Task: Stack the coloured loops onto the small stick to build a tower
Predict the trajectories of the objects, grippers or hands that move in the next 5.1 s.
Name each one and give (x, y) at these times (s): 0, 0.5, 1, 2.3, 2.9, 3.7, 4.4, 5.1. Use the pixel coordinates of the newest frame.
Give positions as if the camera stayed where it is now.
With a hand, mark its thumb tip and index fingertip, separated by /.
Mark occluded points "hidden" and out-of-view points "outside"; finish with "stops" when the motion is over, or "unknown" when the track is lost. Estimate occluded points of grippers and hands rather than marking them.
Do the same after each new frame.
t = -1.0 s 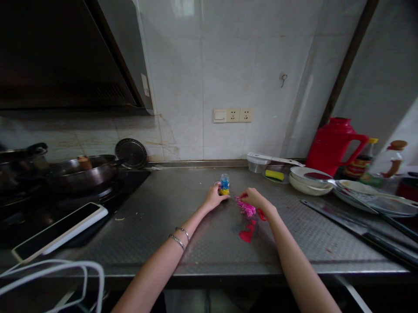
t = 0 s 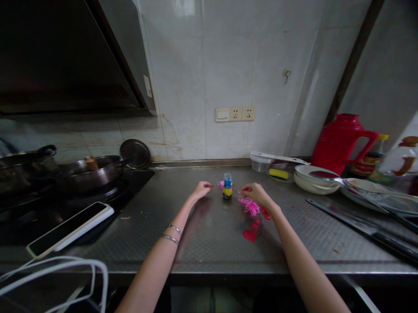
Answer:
pinch of pink shreds: (240, 192) (237, 174) (229, 171) hidden hidden hidden hidden hidden
pink strand: hidden hidden (231, 202) hidden (235, 197) (228, 174) hidden hidden
pinch of pink shreds: hidden hidden hidden hidden hidden (243, 200) (240, 197) (228, 171)
left hand: (209, 190)/(214, 187) (209, 191)/(214, 189) (209, 192)/(214, 189) (232, 205)/(231, 205) (232, 198)/(232, 199) (226, 174)/(228, 174) (207, 187)/(209, 187) (207, 189)/(210, 190)
right hand: (242, 192)/(241, 193) (239, 176)/(238, 176) (231, 171)/(230, 172) (251, 195)/(247, 193) (249, 197)/(245, 195) (247, 204)/(244, 204) (242, 196)/(240, 196) (228, 167)/(228, 166)

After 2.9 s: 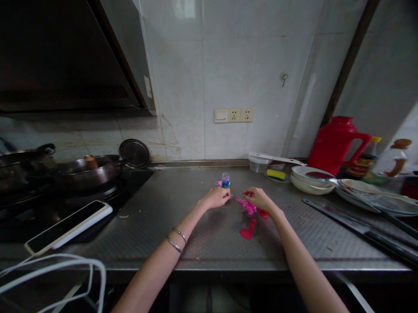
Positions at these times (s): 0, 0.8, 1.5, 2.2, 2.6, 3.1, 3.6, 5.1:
pink strand: (233, 197) (226, 174) hidden hidden hidden hidden hidden hidden
pinch of pink shreds: hidden (240, 200) (238, 197) (226, 171) (226, 172) (224, 175) (225, 175) hidden
left hand: (230, 198)/(229, 199) (224, 173)/(226, 174) (205, 187)/(208, 187) (205, 188)/(208, 189) (206, 189)/(208, 190) stops
right hand: (246, 196)/(242, 195) (244, 204)/(241, 203) (239, 195)/(237, 195) (226, 167)/(226, 166) (225, 170)/(224, 168) (224, 173)/(224, 168) (227, 169)/(224, 173) (244, 188)/(242, 186)

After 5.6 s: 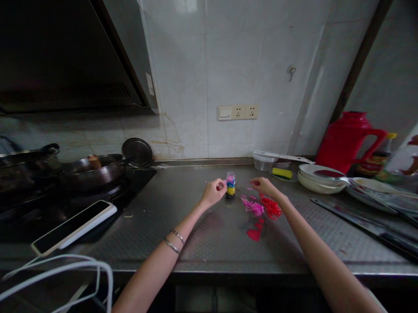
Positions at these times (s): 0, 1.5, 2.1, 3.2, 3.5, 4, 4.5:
pinch of pink shreds: hidden (248, 204) (233, 172) hidden hidden hidden hidden
pinch of pink shreds: hidden hidden hidden (251, 202) (248, 199) (247, 194) (236, 169)
left hand: (227, 187)/(226, 188) (245, 202)/(245, 202) (235, 169)/(233, 170) (225, 166)/(225, 171) (218, 180)/(218, 186) (216, 184)/(216, 189) (216, 184)/(216, 189)
right hand: (256, 186)/(250, 184) (258, 207)/(255, 209) (253, 206)/(252, 208) (252, 204)/(250, 205) (252, 202)/(250, 202) (249, 196)/(248, 198) (237, 169)/(236, 170)

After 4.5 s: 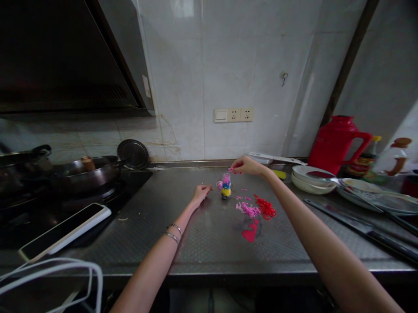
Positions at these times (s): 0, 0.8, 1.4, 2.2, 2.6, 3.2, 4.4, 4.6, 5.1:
left hand: (211, 185)/(212, 191) (212, 186)/(212, 192) (212, 186)/(212, 192) (211, 186)/(212, 192) (211, 186)/(212, 192) (211, 186)/(212, 191) (229, 204)/(229, 205) (231, 205)/(232, 206) (240, 210)/(236, 210)
right hand: (231, 171)/(232, 172) (230, 174)/(228, 173) (228, 172)/(225, 173) (227, 168)/(226, 174) (221, 170)/(223, 176) (231, 163)/(233, 173) (243, 192)/(236, 189) (241, 195)/(234, 192) (241, 197)/(234, 194)

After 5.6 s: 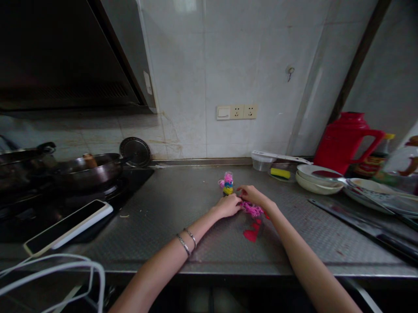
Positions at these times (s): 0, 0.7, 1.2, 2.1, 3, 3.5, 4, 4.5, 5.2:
pink strand: hidden (239, 184) (232, 173) hidden hidden hidden hidden hidden hidden
pinch of pink shreds: hidden hidden hidden (243, 185) (232, 168) (227, 171) hidden hidden hidden
left hand: (244, 208)/(241, 207) (237, 182)/(238, 183) (232, 173)/(230, 173) (213, 177)/(216, 183) (209, 185)/(212, 191) stops
right hand: (243, 195)/(237, 191) (244, 196)/(238, 192) (244, 196)/(238, 191) (244, 190)/(241, 185) (234, 169)/(232, 165) (232, 172)/(225, 169) (248, 185)/(244, 186) (255, 202)/(249, 201) (260, 207)/(256, 205)

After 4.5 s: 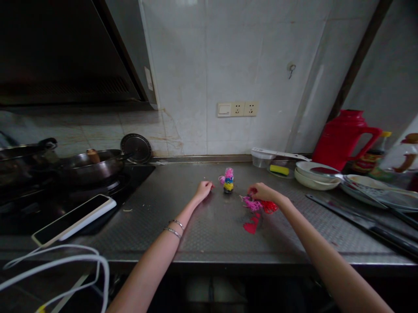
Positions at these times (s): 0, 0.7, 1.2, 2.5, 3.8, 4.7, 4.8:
pinch of pink shreds: hidden hidden (253, 199) (229, 168) hidden hidden hidden
left hand: (211, 184)/(214, 188) (211, 184)/(214, 188) (211, 184)/(214, 188) (211, 184)/(214, 189) (214, 184)/(215, 191) (250, 204)/(249, 204) (250, 204)/(249, 203)
right hand: (254, 196)/(249, 196) (259, 202)/(255, 199) (259, 203)/(253, 199) (229, 165)/(227, 163) (245, 172)/(241, 173) (250, 175)/(247, 177) (250, 175)/(246, 176)

